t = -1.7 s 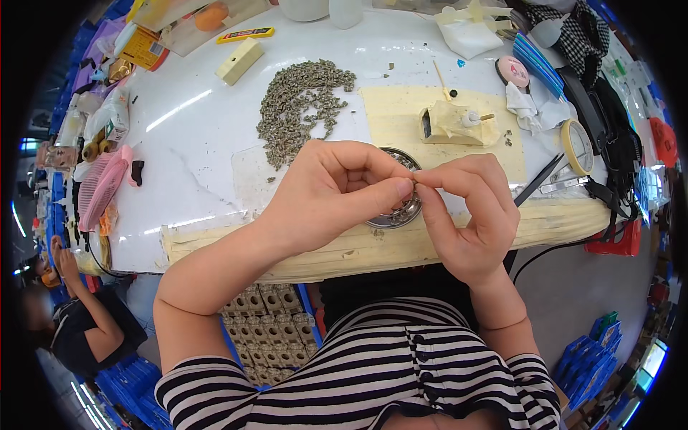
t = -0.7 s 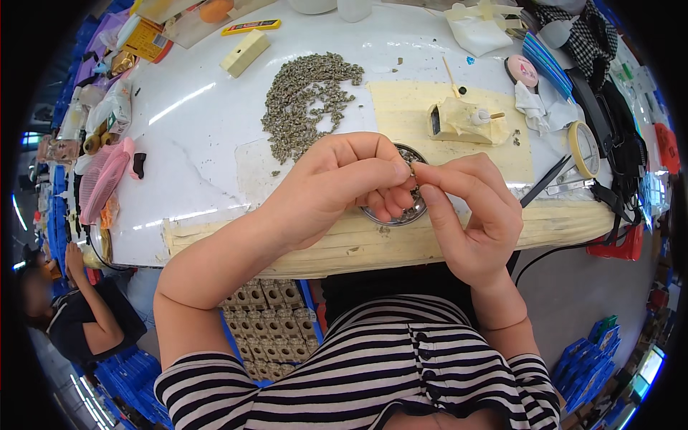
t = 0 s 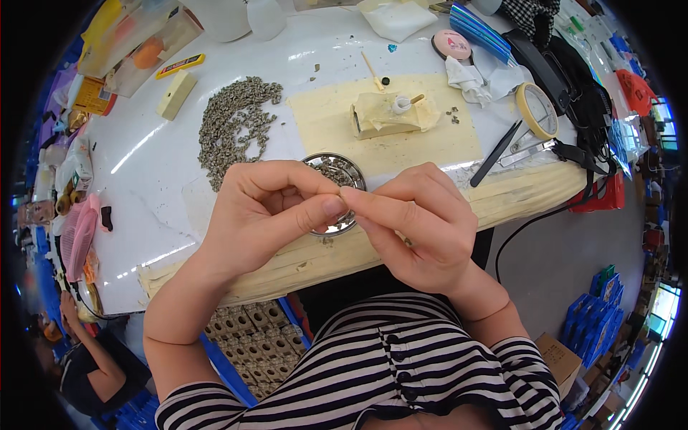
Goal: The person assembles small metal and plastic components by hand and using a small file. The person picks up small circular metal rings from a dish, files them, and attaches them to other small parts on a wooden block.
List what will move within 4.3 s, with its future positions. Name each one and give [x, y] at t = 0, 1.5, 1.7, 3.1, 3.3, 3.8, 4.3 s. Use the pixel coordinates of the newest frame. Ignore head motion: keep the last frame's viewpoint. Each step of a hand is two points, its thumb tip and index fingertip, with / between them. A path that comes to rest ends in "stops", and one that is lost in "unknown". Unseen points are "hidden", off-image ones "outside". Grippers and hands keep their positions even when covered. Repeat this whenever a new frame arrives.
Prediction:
silver utility knife: [528, 152] [528, 152] [528, 152] [520, 160] [499, 155] [390, 141] [354, 135]
tiny metal component: [342, 195] [330, 179] [323, 168] [328, 149] [324, 145] [316, 142] [318, 147]
left hand: [331, 206]/[336, 203] [317, 175]/[336, 175] [304, 168]/[318, 167] [308, 147]/[333, 139] [302, 144]/[333, 142] [290, 135]/[326, 137] [291, 138]/[324, 142]
right hand: [365, 214]/[350, 193] [358, 202]/[354, 176] [347, 209]/[336, 175] [528, 166]/[523, 154] [546, 171]/[538, 165] [369, 172]/[407, 127] [348, 147]/[374, 118]

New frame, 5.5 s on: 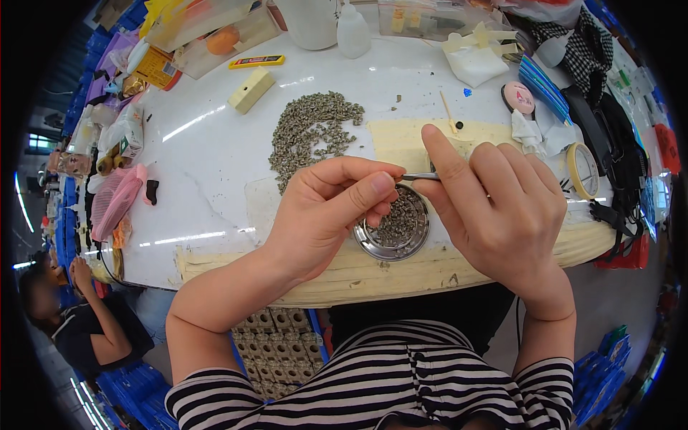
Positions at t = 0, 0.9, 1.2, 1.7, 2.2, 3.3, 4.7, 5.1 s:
silver utility knife: [432, 176] [431, 177] [468, 179] [465, 181] [461, 181] [420, 175] [425, 188] [421, 185]
left hand: [377, 175]/[397, 171] [377, 178]/[396, 172] [372, 172]/[392, 172] [368, 166]/[392, 168] [372, 172]/[392, 169] [382, 184]/[391, 174] stops
right hand: [430, 181]/[435, 131] [431, 180]/[430, 129] [443, 181]/[423, 140] [459, 187]/[418, 142] [456, 196]/[416, 143] [446, 192]/[427, 149] [434, 197]/[433, 161] [436, 195]/[431, 161]

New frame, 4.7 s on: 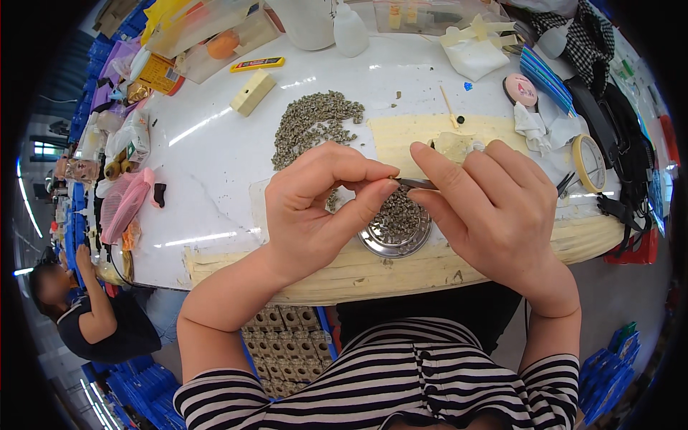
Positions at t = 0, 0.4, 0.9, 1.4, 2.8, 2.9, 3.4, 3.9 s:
silver utility knife: [421, 184] [418, 182] [429, 185] [435, 175] [425, 186] [421, 189] [427, 199] [423, 201]
tiny metal component: [396, 178] [394, 175] [396, 187] [392, 175] [399, 186] [399, 188] [402, 197] [402, 196]
left hand: [377, 188]/[386, 175] [381, 185]/[389, 172] [387, 190]/[392, 182] [372, 174]/[396, 176] [385, 194]/[389, 186] stops
right hand: [434, 193]/[431, 156] [437, 191]/[430, 156] [432, 196]/[429, 169] [438, 181]/[435, 148] [422, 201]/[432, 176] [422, 204]/[431, 181] [413, 211]/[427, 194] [416, 217]/[441, 213]

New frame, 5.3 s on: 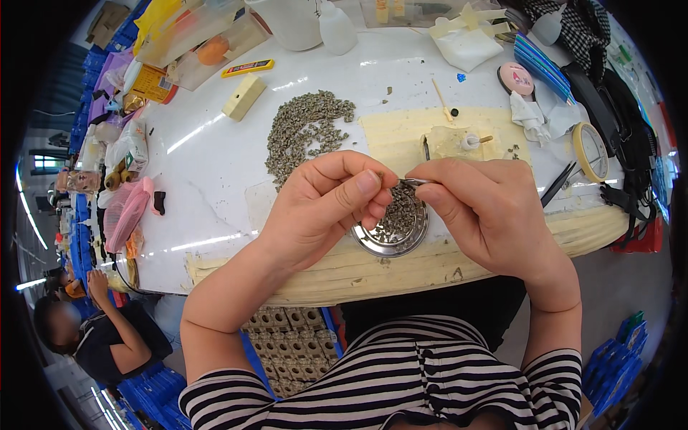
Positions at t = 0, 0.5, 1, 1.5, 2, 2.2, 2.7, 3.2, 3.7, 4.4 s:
silver utility knife: [419, 182] [562, 193] [465, 213] [430, 206] [428, 202] [431, 204] [452, 211] [572, 191] [578, 204] [578, 204]
tiny metal component: [385, 178] [380, 197] [408, 205] [411, 206] [409, 203] [407, 204] [395, 204] [396, 221] [385, 217] [405, 209]
left hand: [365, 174]/[388, 178] [371, 190]/[374, 194] [398, 202]/[402, 200] [397, 205]/[404, 202] [396, 207]/[400, 200] [394, 213]/[401, 199] [386, 209]/[388, 198] [385, 228]/[384, 220] [378, 216]/[377, 213] [397, 200]/[401, 209]
right hand: [417, 191]/[434, 190] [560, 198]/[558, 175] [488, 226]/[481, 195] [466, 230]/[446, 192] [463, 219]/[446, 189] [448, 216]/[441, 189] [446, 222]/[446, 197] [568, 197]/[571, 175] outside/[569, 413] [488, 387]/[511, 353]

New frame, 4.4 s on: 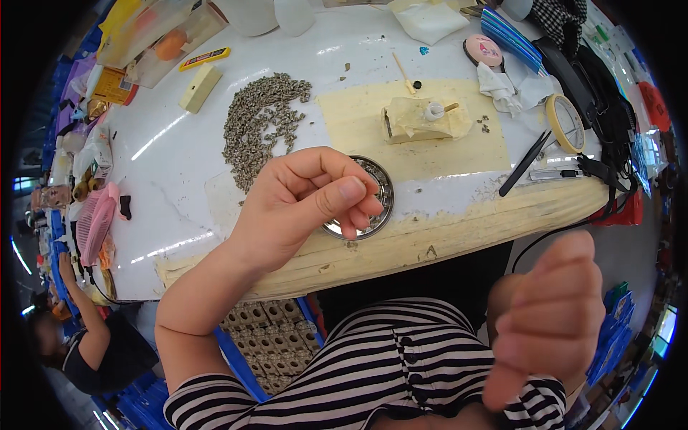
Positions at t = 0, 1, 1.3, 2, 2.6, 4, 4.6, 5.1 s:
tiny metal component: [365, 186] [413, 220] [405, 208] [382, 172] [375, 182] [385, 189] [383, 183] [378, 183]
left hand: [355, 177]/[362, 187] [392, 231]/[402, 219] [397, 229]/[411, 218] [356, 159]/[370, 162] [364, 190]/[375, 185] [365, 179]/[378, 195] [366, 184]/[380, 191] [367, 198]/[377, 184]
right hand: [473, 375]/[495, 336] [476, 194]/[481, 192] [473, 186]/[469, 172] [398, 175]/[398, 163] [389, 186]/[389, 175] stops

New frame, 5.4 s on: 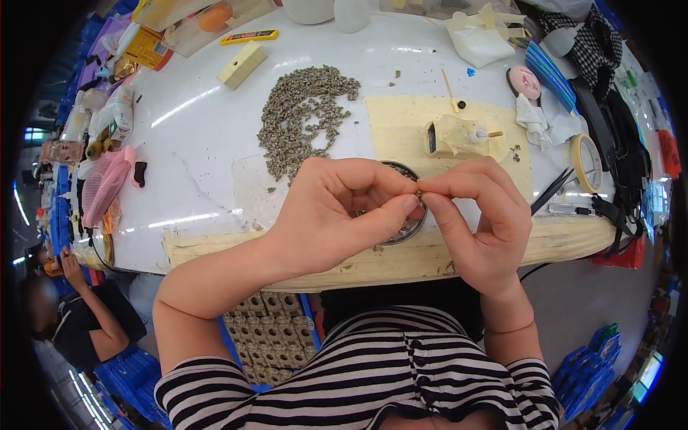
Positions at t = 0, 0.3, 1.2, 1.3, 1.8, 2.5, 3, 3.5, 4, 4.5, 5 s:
tiny metal component: [419, 193] [419, 197] [422, 191] [421, 192] [423, 195] [423, 195] [423, 192] [424, 193] [424, 194] [427, 199] [429, 204]
right hand: [429, 195]/[429, 184] [429, 197]/[430, 185] [429, 194]/[433, 181] [429, 195]/[433, 182] [431, 195]/[431, 183] [429, 199]/[426, 178] [431, 197]/[428, 177] [429, 200]/[431, 185] [429, 200]/[434, 189] [428, 202]/[440, 195] [428, 204]/[440, 200]

